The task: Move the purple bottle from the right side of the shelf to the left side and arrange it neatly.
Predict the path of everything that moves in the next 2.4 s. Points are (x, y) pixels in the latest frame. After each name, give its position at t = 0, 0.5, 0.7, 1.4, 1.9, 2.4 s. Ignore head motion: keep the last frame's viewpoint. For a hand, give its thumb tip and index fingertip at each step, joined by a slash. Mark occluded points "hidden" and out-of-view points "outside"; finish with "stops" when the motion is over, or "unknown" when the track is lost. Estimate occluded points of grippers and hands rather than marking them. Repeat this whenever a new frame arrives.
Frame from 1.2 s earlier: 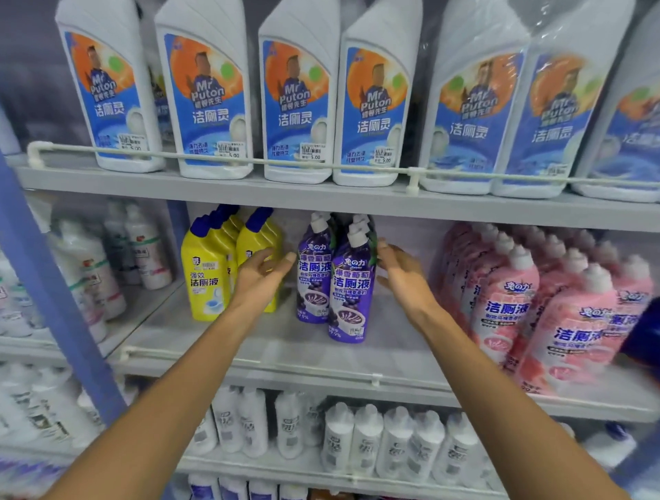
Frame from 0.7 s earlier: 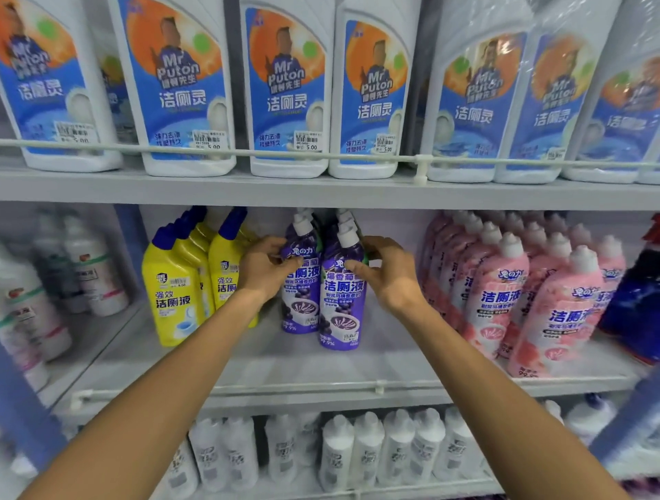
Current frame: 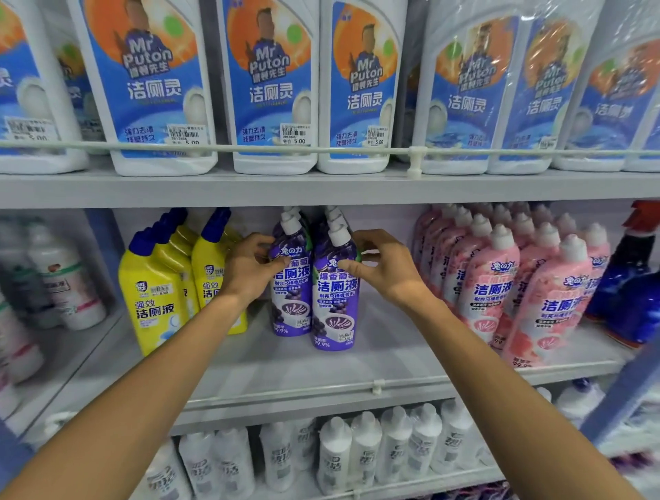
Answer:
left hand: (288, 258)/(275, 242) (289, 260)/(276, 244) (289, 259)/(277, 244) (293, 255)/(278, 240) (294, 220)/(287, 222) (297, 239)/(286, 239)
right hand: (338, 267)/(354, 238) (335, 267)/(348, 236) (333, 267)/(347, 235) (340, 260)/(347, 232) (338, 214)/(346, 232) (344, 228)/(349, 232)

